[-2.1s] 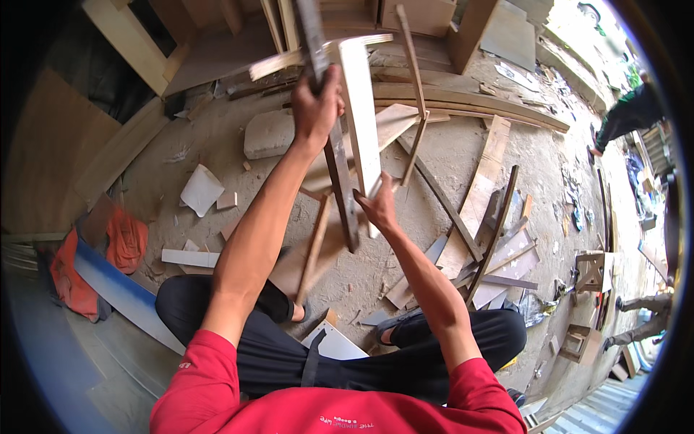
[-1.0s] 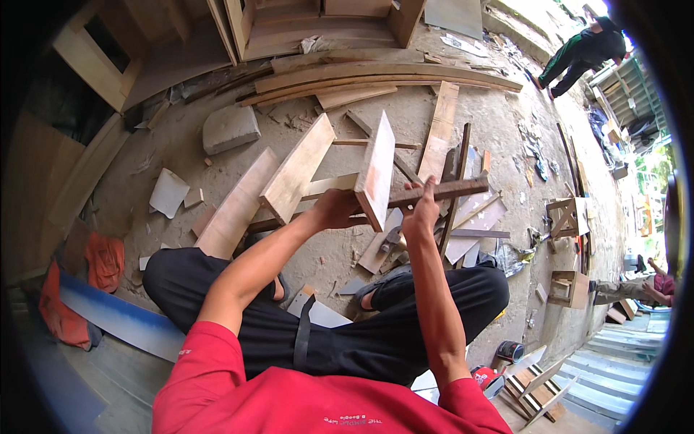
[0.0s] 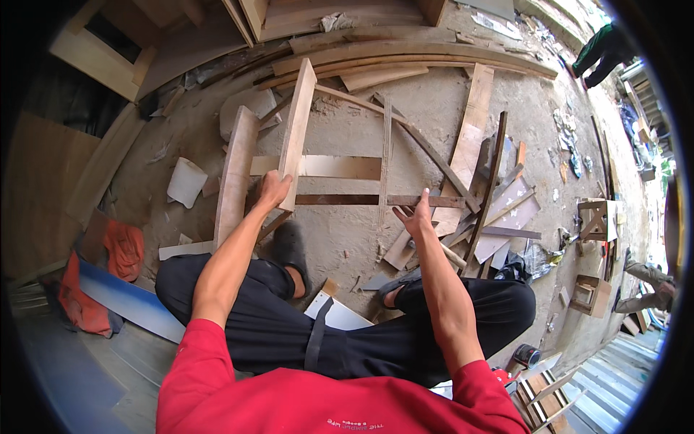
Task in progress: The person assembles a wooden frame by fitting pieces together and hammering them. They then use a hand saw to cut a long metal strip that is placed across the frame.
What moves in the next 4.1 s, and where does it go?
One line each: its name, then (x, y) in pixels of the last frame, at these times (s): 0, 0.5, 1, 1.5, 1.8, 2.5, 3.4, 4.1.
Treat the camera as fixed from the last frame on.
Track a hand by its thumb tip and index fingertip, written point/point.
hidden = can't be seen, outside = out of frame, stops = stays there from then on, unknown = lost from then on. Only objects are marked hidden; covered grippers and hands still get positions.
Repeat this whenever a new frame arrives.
wooden shelf frame with white plank: (304, 165) (288, 167) (296, 177) (302, 178) (308, 171) (389, 164) (384, 180) (369, 179)
long dark strip: (352, 200) (331, 205) (331, 223) (323, 218) (325, 212) (391, 201) (390, 211) (377, 210)
short thin wooden slat: (275, 224) (262, 226) (249, 228) (237, 230) (250, 222) (349, 236) (349, 241) (332, 238)
short flat wood offcut: hidden hidden hidden hidden hidden (275, 183) (265, 186) (158, 162)
small thin wooden stick: hidden hidden hidden hidden hidden (245, 229) (224, 184) (163, 183)
left hand: (291, 176)/(284, 177) (275, 180)/(268, 182) (289, 190)/(283, 187) (299, 182)/(292, 180) (311, 174)/(305, 174) (283, 199)/(256, 189) (231, 197)/(232, 186) (274, 262)/(246, 247)
right hand: (427, 188)/(411, 193) (407, 201)/(397, 210) (414, 234)/(404, 242) (405, 216)/(399, 237) (380, 194)/(387, 200) (489, 178)/(492, 181) (474, 187)/(476, 189) (457, 177)/(462, 181)

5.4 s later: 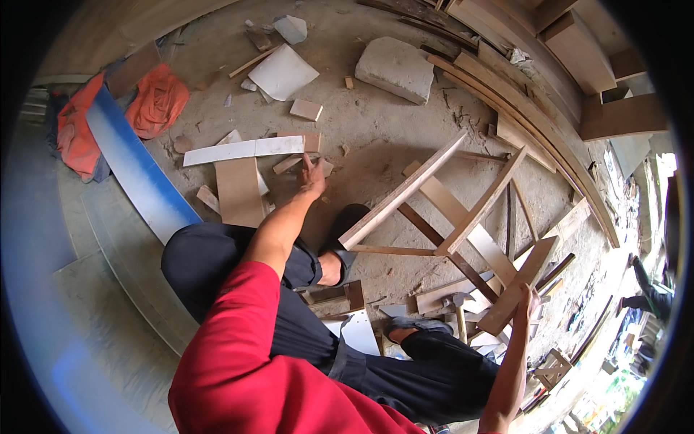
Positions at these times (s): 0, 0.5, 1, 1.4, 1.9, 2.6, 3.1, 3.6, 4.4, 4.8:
wooden shelf frame with white plank: (461, 219) (476, 222) (450, 192) (418, 176) (397, 166) (390, 160) (385, 155) stops
long dark strip: (447, 250) (452, 249) (419, 214) (397, 222) (381, 217) (381, 199) stops
claw hammer: (460, 317) (460, 317) (460, 317) (460, 317) (460, 317) (462, 317) (450, 308) (435, 251) (425, 249) (424, 254)
short thin wooden slat: (394, 251) (404, 251) (375, 213) (343, 197) (324, 190) (326, 193) stops
narrow white laminate strip: (244, 150) (244, 115) stops
left hand: (330, 180)/(326, 158) (387, 173)/(368, 166) (360, 144)/(354, 137) (330, 145)/(325, 134) (306, 138)/(302, 128) (372, 162)/(368, 143) (421, 214)/(409, 220) (413, 247)/(399, 243) stops
right hand: (524, 288)/(522, 287) (530, 278)/(528, 276) (491, 253)/(491, 257) (458, 244)/(462, 242) (440, 232)/(451, 227) (465, 278)/(468, 277) (446, 319)/(450, 318) (427, 263)/(433, 260) (420, 262)/(427, 261) (418, 266)/(426, 263)

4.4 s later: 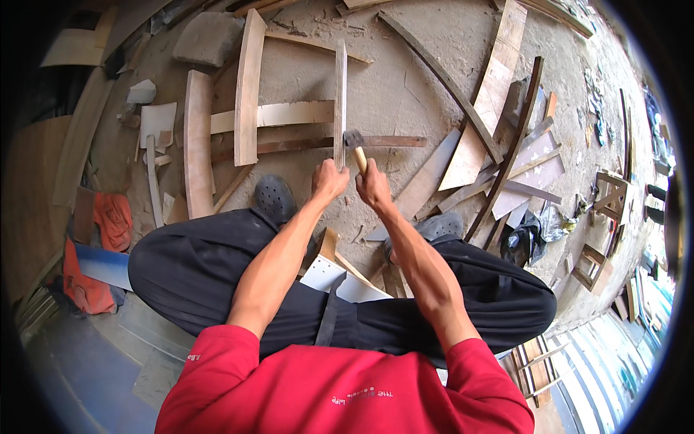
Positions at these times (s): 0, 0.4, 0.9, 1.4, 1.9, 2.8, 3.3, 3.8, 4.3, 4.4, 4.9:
wooden shelf frame with white plank: (252, 117) (248, 119) (248, 118) (248, 117) (257, 115) (273, 111) (263, 112) (245, 118) (236, 117) (234, 117) (266, 120)
long dark strip: (314, 143) (314, 143) (314, 143) (314, 143) (314, 143) (314, 143) (314, 143) (291, 158) (353, 156) (373, 153) (544, 177)
claw hammer: (360, 158) (364, 163) (372, 147) (370, 144) (362, 163) (433, 168) (451, 199) (452, 193) stops
left hand: (345, 168)/(334, 172) (343, 171)/(332, 173) (341, 171)/(330, 174) (340, 169)/(329, 170) (336, 170)/(324, 170) (314, 161)/(304, 162) (320, 167)/(307, 166) (327, 174)/(315, 174) (320, 136)/(309, 136) (325, 133)/(315, 134) (347, 143)/(335, 140)
right hand: (360, 174)/(368, 168) (362, 178)/(369, 170) (363, 162)/(371, 156) (359, 160)/(366, 154) (355, 174)/(362, 168) (433, 182)/(439, 180) (428, 185)/(437, 167) (390, 161)/(386, 152) (435, 166)/(433, 155) (469, 175)/(471, 167) (545, 277)/(552, 281)

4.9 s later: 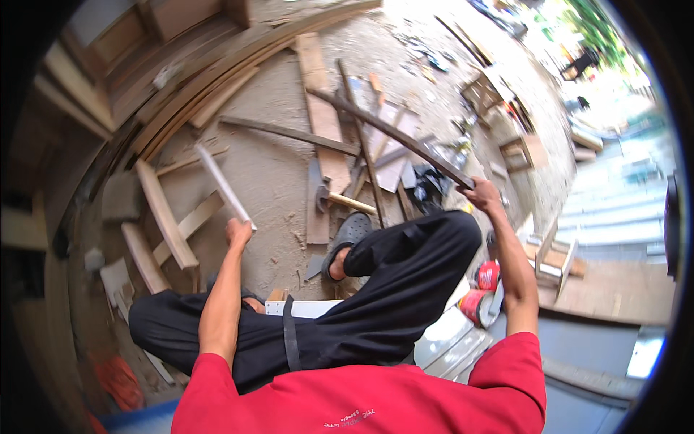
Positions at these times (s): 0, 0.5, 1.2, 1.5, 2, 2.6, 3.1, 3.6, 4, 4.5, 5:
wooden shelf frame with white plank: (182, 230) (210, 224) (209, 224) (184, 235) (180, 236) (185, 241) (176, 235) (118, 204) (156, 172) (184, 196) (203, 191)
long dark strip: (396, 132) (448, 257) hidden hidden hidden hidden hidden hidden hidden hidden hidden
short thin wooden slat: hidden hidden hidden hidden hidden (197, 316) (168, 315) (76, 249) (224, 115) (139, 266) (162, 267)
left hand: (247, 222)/(240, 226) (312, 195)/(287, 175) (283, 204)/(263, 191) (241, 213)/(225, 207) (200, 261)/(182, 266) (197, 268)/(191, 271) (176, 251)/(168, 251) (147, 187)/(142, 177) (217, 173)/(217, 172) (243, 190)/(241, 191) (233, 196)/(228, 186)
right hand: (456, 189)/(468, 186) (421, 296)/(414, 306) (438, 280)/(433, 281) (433, 141)/(434, 141) (238, 224)/(254, 207) (256, 238)/(260, 229) (252, 232)/(258, 223) (217, 240)/(221, 234) (207, 280)/(205, 266) (234, 268)/(230, 276) (254, 260)/(251, 269)

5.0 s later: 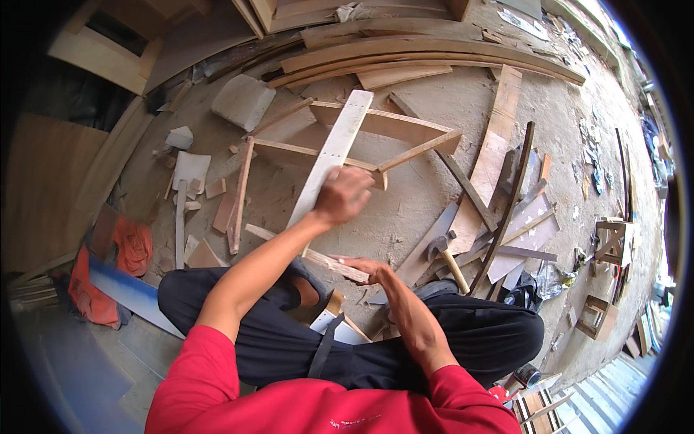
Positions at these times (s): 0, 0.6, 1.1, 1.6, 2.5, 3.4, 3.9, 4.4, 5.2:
wooden shelf frame with white plank: (331, 161) (335, 165) (310, 173) (338, 152) (353, 145) (346, 145) (353, 144) (353, 145) hidden
short thin wooden slat: (242, 195) (243, 200) (226, 221) (246, 192) (275, 188) (275, 177) (259, 173) (265, 182) (285, 182)
left hand: (362, 194)/(362, 180) (319, 193)/(310, 211) (303, 201)/(294, 222) (331, 178)/(320, 197) (277, 193)/(264, 194) (293, 198)/(297, 212) (271, 169)/(273, 182) (275, 220)/(268, 221) (298, 191)/(293, 195)
right hand: (337, 259)/(327, 259) (358, 247)/(356, 262) (363, 241)/(356, 259) (395, 224)/(386, 233) (404, 224)/(415, 220) (390, 232)/(405, 211) (359, 253)/(367, 217) (355, 255)/(365, 217) unknown

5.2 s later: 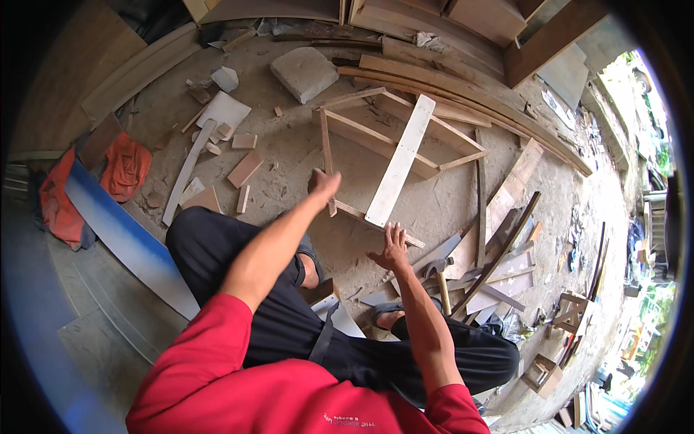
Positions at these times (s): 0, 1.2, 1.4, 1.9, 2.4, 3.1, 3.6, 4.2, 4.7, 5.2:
short thin wooden slat: (327, 163) (316, 163) (311, 163) (280, 149) (301, 161) (305, 167) (291, 157) (256, 159) (255, 153) (271, 121)
left hand: (338, 176)/(329, 178) (317, 142)/(316, 164) (311, 142)/(310, 164) (295, 148)/(277, 155) (309, 137)/(305, 156) (311, 162)/(306, 168) (293, 159)/(286, 159) (262, 161)/(255, 156) (263, 142)/(261, 141) (279, 120)/(271, 118)

